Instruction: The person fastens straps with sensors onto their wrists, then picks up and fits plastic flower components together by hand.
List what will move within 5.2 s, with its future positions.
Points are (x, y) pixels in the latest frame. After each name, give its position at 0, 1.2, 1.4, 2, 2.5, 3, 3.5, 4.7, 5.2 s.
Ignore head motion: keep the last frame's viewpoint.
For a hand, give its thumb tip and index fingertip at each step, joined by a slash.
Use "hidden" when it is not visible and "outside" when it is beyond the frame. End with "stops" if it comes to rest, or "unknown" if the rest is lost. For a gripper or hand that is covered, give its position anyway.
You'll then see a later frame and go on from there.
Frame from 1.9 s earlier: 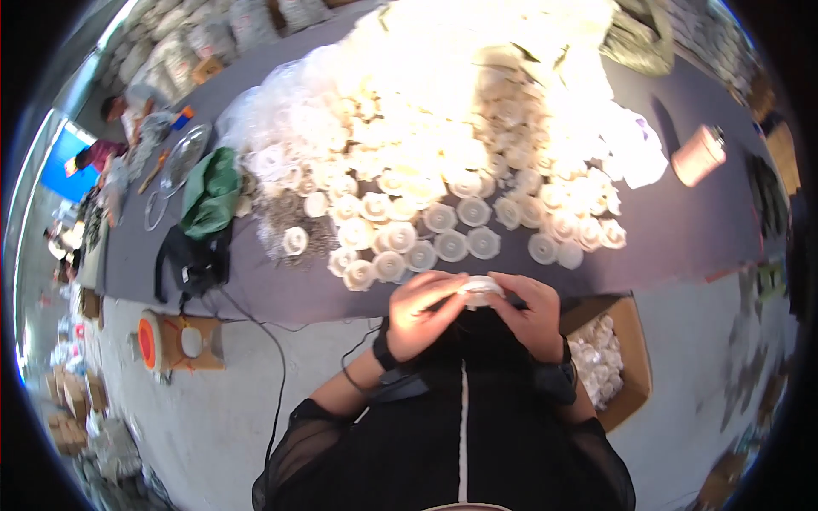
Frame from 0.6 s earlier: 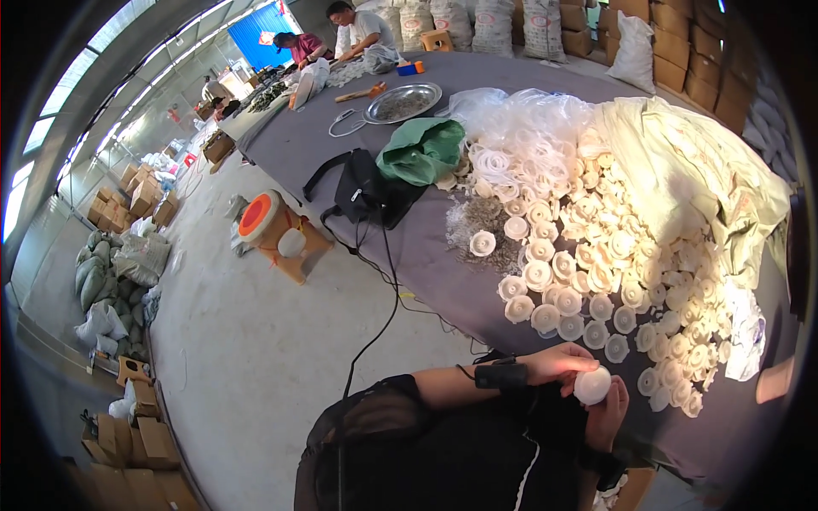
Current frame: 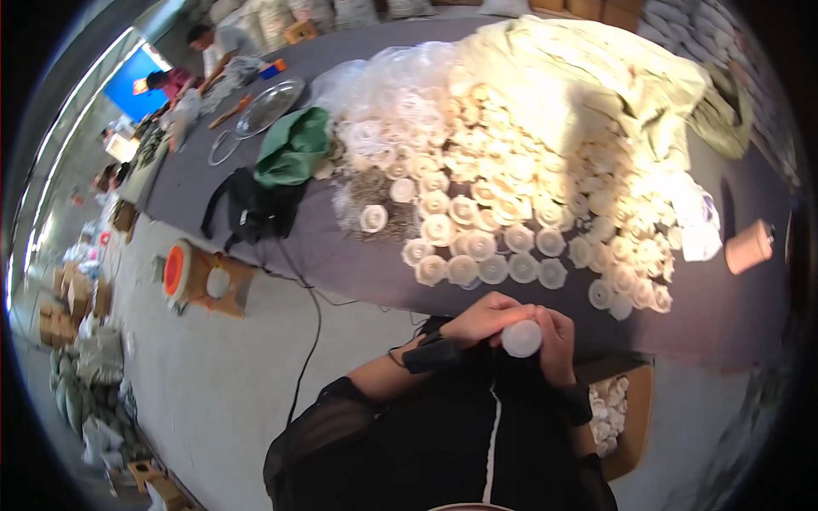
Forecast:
white plastic flower cap: (521, 337) (529, 303) (523, 313) (532, 305) (547, 301) (577, 296) (563, 279) stops
white plastic flower cap: (552, 273) (552, 273) (552, 273) (552, 273) (552, 273) (552, 273) (547, 293) (542, 295) (537, 289)
left hand: (531, 309)/(526, 332) (514, 302)/(530, 292) (511, 296)/(525, 293) (508, 294)/(509, 281) (477, 250)/(477, 243) (494, 265)/(497, 257) (479, 249)/(484, 239) (408, 190)/(405, 189) (399, 183)/(397, 180)
right hand: (541, 309)/(524, 323) (546, 308)/(536, 302) (545, 307)/(532, 304) (535, 311)/(539, 296) (553, 305)/(558, 285) (574, 304)/(587, 280) (552, 294)/(554, 281) (560, 297)/(552, 287) (552, 296)/(545, 285)

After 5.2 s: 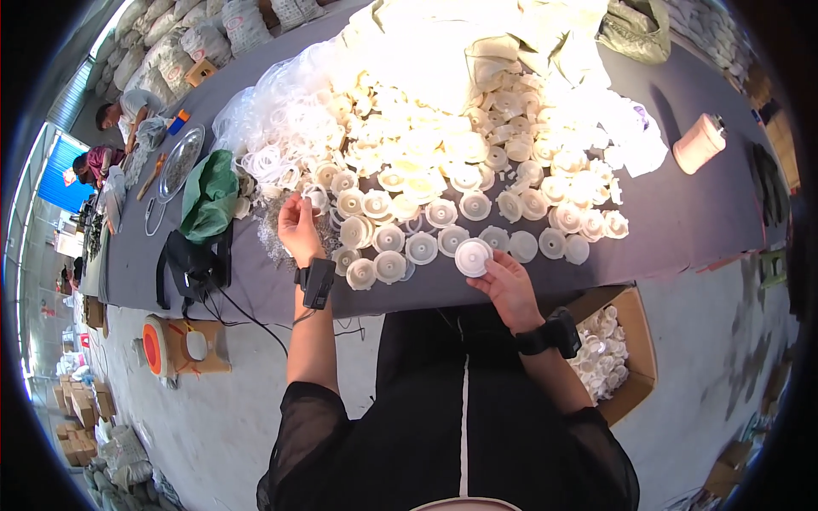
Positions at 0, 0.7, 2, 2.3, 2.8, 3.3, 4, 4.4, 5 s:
white plastic flower cap: (474, 257) (471, 262) (462, 266) (461, 265) (454, 277) (458, 285) (467, 291) (463, 262) hidden
thin white plastic ring: (313, 199) (322, 205) (453, 274) (460, 288) (453, 278) (458, 286) (463, 292) (459, 263) hidden
left hand: (305, 200)/(303, 197) (315, 208)/(312, 200) (439, 277)/(441, 264) (439, 282)/(441, 269) (437, 275)/(434, 270) (435, 277)/(438, 269) (444, 277)/(447, 265) (447, 276)/(444, 246) (311, 173)/(311, 164)
right hand: (490, 260)/(480, 251) (486, 263)/(478, 255) (476, 269)/(466, 261) (475, 271)/(466, 264) (471, 275)/(460, 268) (471, 292)/(462, 278) (481, 268)/(465, 270) (490, 266)/(467, 256) (569, 200)/(574, 179)

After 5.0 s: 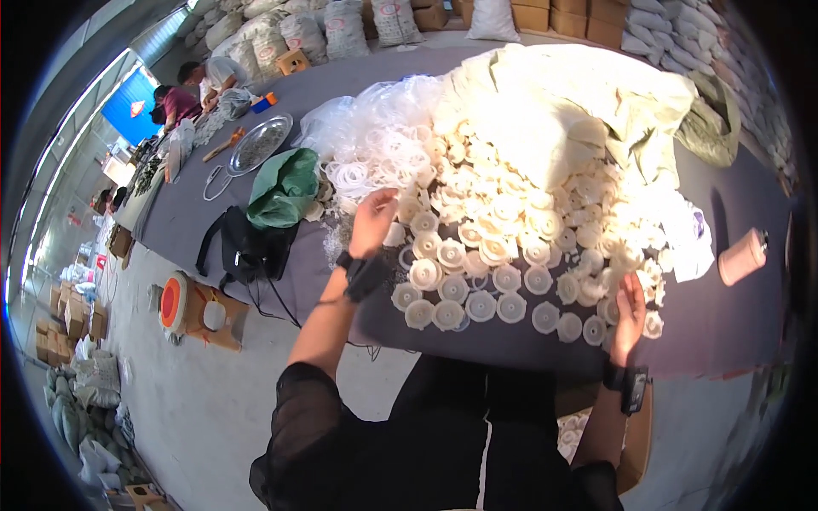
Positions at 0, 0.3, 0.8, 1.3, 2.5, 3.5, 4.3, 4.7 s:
white plastic flower cap: (511, 308) (511, 308) (511, 308) (511, 306) (514, 331) (575, 303) stops
white plastic flower cap: (479, 305) (479, 305) (479, 305) (479, 305) (479, 305) (480, 304) (494, 314) (493, 314)
thin white plastic ring: hidden hidden hidden (417, 235) (486, 333) (451, 311) (492, 314) (492, 315)
left hand: (395, 204)/(396, 195) (360, 179)/(334, 164) (372, 187)/(370, 173) (417, 240)/(411, 219) (492, 319)/(502, 314) (443, 305)/(448, 294) (472, 322)/(476, 316) (475, 329)/(472, 323)
right hand: (620, 293)/(628, 274) (615, 307)/(620, 289) (613, 305)/(616, 288) (521, 325)/(523, 306) (528, 332)/(519, 324) (485, 322)/(485, 310) (511, 319)/(503, 317) (503, 329)/(500, 322)

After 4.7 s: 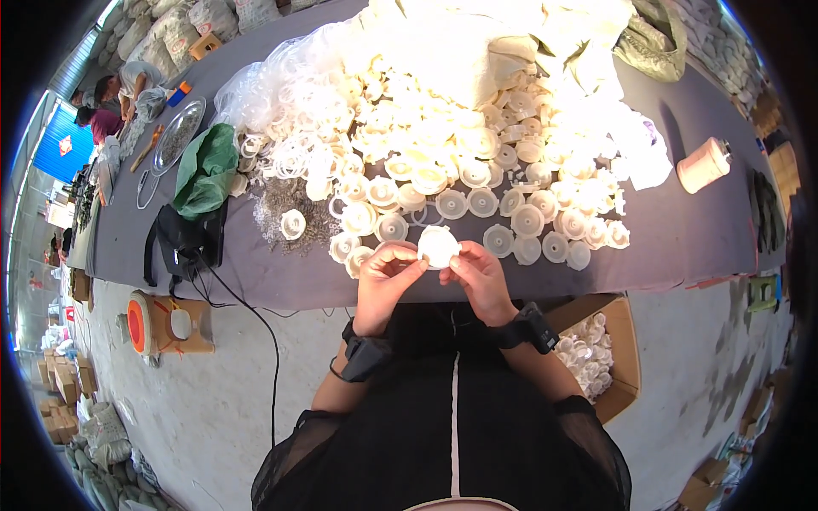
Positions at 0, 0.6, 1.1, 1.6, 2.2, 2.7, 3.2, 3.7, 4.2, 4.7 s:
white plastic flower cap: (437, 247) (441, 273) (449, 275) (569, 194) hidden hidden hidden hidden hidden hidden
white plastic flower cap: (451, 204) (451, 204) (451, 204) (451, 204) (454, 208) (452, 220) (441, 226) (441, 234) (439, 251) (445, 249)
thin white plastic ring: (437, 248) (441, 274) (449, 277) (569, 194) hidden hidden hidden hidden hidden hidden
thin white plastic ring: hidden hidden hidden hidden (340, 189) (355, 187) (439, 231) (440, 234) (439, 251) (445, 249)
left hand: (422, 266)/(418, 261) (418, 263)/(420, 253) (429, 267)/(433, 238) (419, 263)/(423, 251) (339, 202)/(335, 190) (363, 202)/(362, 199) (438, 255)/(440, 244) (413, 241)/(416, 234) (415, 245)/(419, 234) (430, 260)/(432, 236)
right hand: (453, 261)/(448, 254) (460, 267)/(454, 275) (470, 261)/(459, 271) (569, 200)/(574, 189) (458, 225)/(456, 215) (469, 225)/(463, 223) (451, 241)/(447, 235) (454, 250)/(448, 242) (459, 261)/(449, 253) (455, 260)/(452, 247)

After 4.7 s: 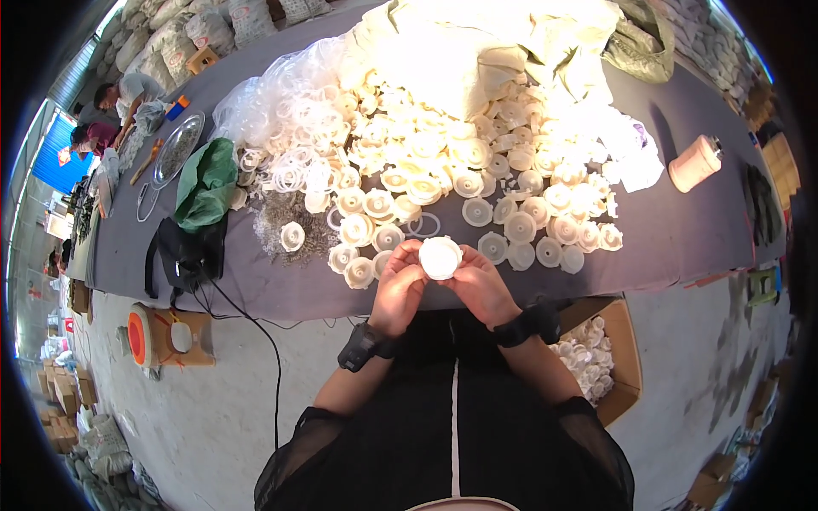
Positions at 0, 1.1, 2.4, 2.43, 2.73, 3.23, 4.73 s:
white plastic flower cap: (440, 257) (565, 202) hidden hidden hidden hidden hidden
white plastic flower cap: (405, 208) (405, 208) (456, 238) (457, 238) (454, 240) (452, 249) (448, 280)
thin white plastic ring: (440, 257) (566, 203) hidden hidden hidden hidden hidden
thin white plastic ring: hidden hidden hidden hidden hidden (316, 202) (445, 282)
left hand: (426, 268)/(427, 244) (398, 234)/(400, 225) (364, 226)/(365, 220) (343, 216)/(344, 212) (335, 217)/(331, 210) (318, 213)/(316, 203) (433, 260)/(434, 256)
right hand: (450, 268)/(447, 254) (565, 212)/(568, 190) (460, 252)/(461, 241) (463, 252)/(466, 241) (462, 252)/(463, 243) (459, 260)/(457, 253) (460, 277)/(453, 282)

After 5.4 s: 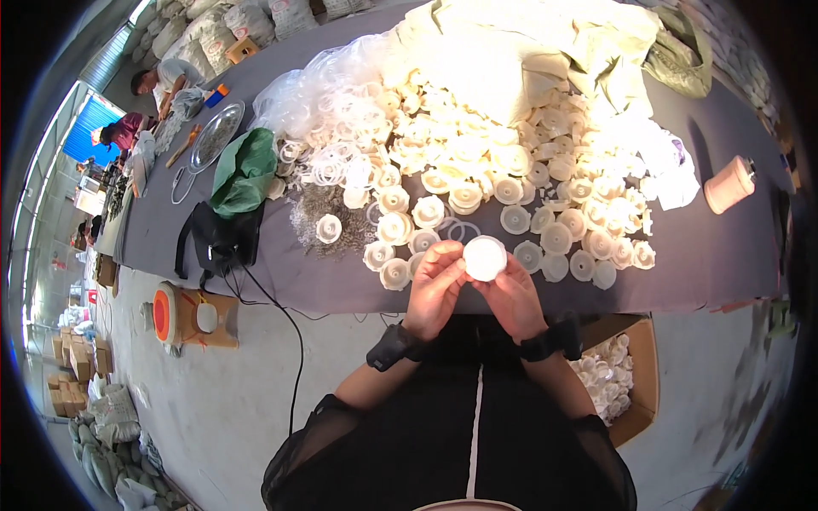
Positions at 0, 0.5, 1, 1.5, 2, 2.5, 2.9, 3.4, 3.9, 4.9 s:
white plastic flower cap: (484, 258) (577, 216) hidden hidden hidden hidden hidden hidden hidden hidden
white plastic flower cap: hidden hidden hidden hidden (462, 224) (485, 238) (486, 236) (481, 237) (479, 246) (477, 264)
thin white plastic ring: (484, 258) (577, 216) hidden hidden hidden hidden hidden hidden hidden hidden
thin white plastic ring: hidden hidden hidden (340, 187) (439, 224) (451, 233) (462, 234) (479, 238) (479, 248) (476, 265)
left hand: (460, 262)/(460, 244) (365, 185)/(359, 176) (362, 204)/(352, 193) (351, 187)/(347, 189) (456, 230)/(457, 228) (445, 232)/(447, 225) (447, 231)/(452, 223) (463, 256)/(472, 245) (474, 261)/(466, 238) (467, 279)/(469, 261)
right hand: (502, 265)/(483, 251) (578, 225)/(582, 206) (550, 242)/(552, 223) (523, 253)/(523, 236) (464, 243)/(470, 211) (488, 238)/(479, 240) (491, 240)/(483, 235) (498, 239)/(480, 232) (488, 254)/(477, 238) (497, 257)/(484, 259)

